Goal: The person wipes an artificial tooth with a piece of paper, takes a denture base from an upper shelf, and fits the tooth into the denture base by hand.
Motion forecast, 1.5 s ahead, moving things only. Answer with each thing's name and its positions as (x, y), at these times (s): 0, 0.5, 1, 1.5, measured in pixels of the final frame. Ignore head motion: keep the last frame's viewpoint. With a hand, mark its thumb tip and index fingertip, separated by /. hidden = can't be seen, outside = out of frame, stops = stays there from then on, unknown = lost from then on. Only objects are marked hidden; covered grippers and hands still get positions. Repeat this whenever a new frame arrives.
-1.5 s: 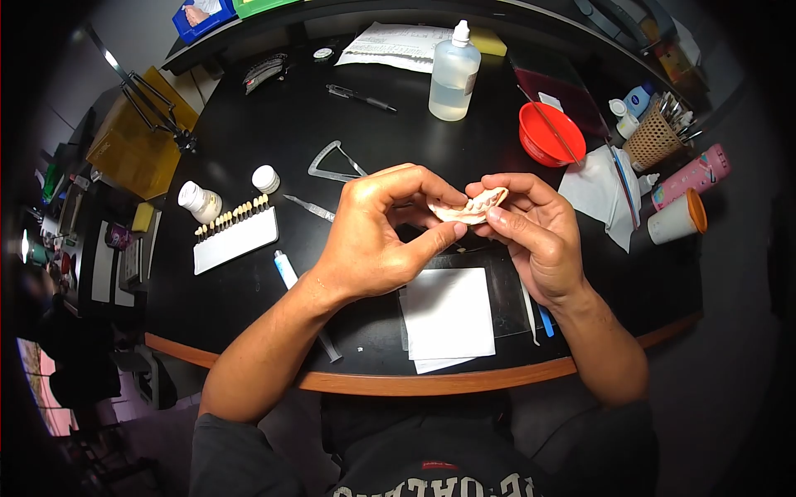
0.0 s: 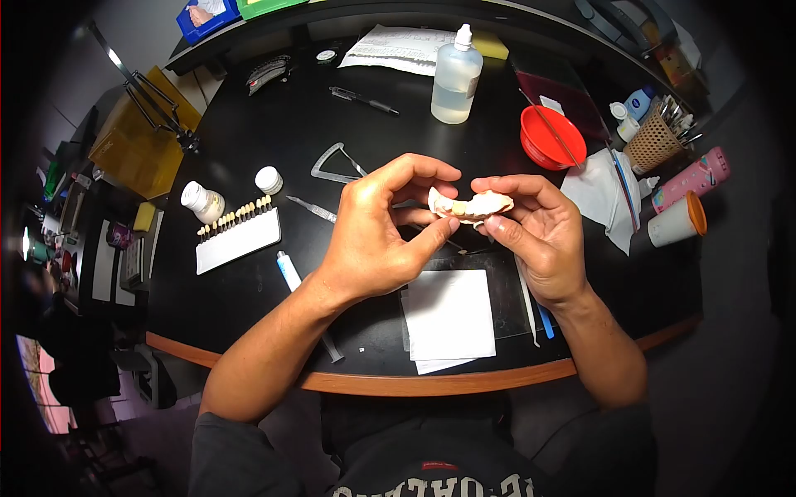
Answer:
left hand: (454, 223)/(456, 176) (455, 228)/(457, 185) (456, 228)/(457, 191) (458, 228)/(460, 197)

